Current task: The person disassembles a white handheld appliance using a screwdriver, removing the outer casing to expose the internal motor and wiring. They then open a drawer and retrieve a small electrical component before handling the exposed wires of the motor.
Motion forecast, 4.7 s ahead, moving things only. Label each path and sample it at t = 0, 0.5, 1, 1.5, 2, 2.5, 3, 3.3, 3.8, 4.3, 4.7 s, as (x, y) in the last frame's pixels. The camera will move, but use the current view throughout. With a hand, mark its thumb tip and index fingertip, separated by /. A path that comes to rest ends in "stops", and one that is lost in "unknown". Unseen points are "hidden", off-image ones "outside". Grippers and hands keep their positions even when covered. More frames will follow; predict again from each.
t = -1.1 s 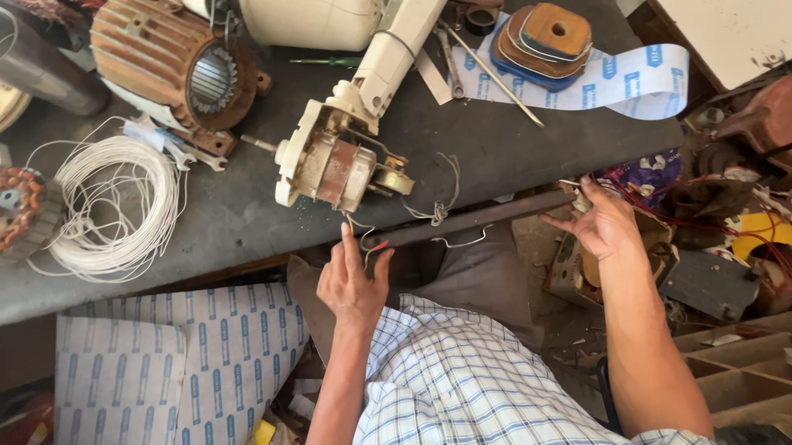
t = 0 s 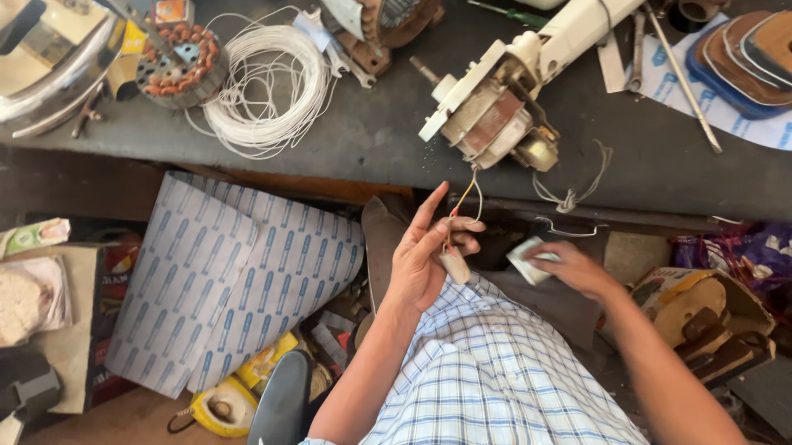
fan motor with white neck: (514, 87) (514, 87) (514, 87) (514, 87) (515, 65) (518, 48) (510, 44) (502, 35) (500, 24) (495, 26) (493, 31)
small white capacitor with wires: (455, 265) (460, 266) (472, 240) (480, 218) (474, 211) (474, 211) (479, 210) (470, 205) (462, 190) (455, 187) (454, 190)
folded banknotes: (531, 260) (504, 242) (502, 242) (501, 238) (501, 235) (501, 230) (500, 231) (499, 232) (487, 238) (490, 242) (547, 242)
left hand: (443, 223)/(448, 183) (430, 229)/(437, 196) (453, 241)/(462, 223) (476, 191)/(461, 166) (475, 146)/(448, 181) (474, 133)/(453, 181) (460, 116)/(462, 158) (445, 97)/(454, 138) (425, 47)/(433, 95) (421, 52)/(402, 88) (429, 64)/(400, 64)
right hand: (535, 263)/(526, 259) (506, 244)/(502, 240) (502, 243)/(499, 239) (502, 239)/(496, 236) (503, 236)/(497, 233) (502, 232)/(497, 230) (501, 233)/(496, 232) (500, 233)/(496, 232) (489, 245)/(482, 238) (496, 248)/(486, 224) (548, 244)/(561, 222)

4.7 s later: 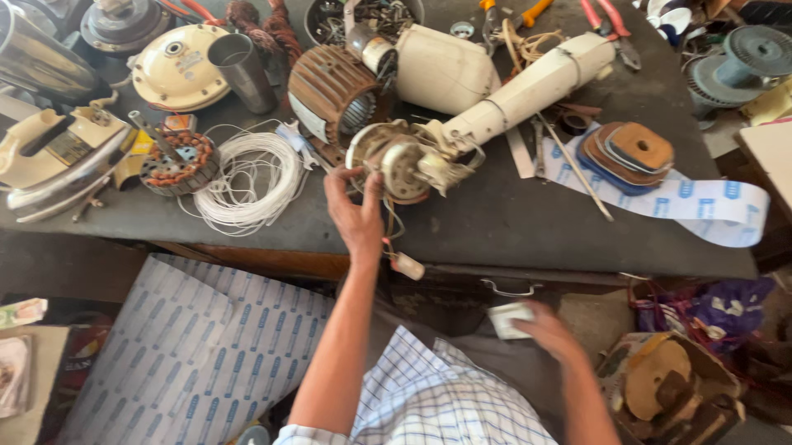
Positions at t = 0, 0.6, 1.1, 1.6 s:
fan motor with white neck: (431, 148) (443, 165) (439, 163) (431, 154)
small white capacitor with wires: (407, 266) (392, 274) stops
left hand: (379, 171)/(360, 171) (410, 205)/(376, 190) (409, 200)/(378, 188) (396, 182)/(369, 173)
right hand: (510, 322)/(521, 301) (556, 430)/(562, 410) (554, 441)/(547, 406) unknown

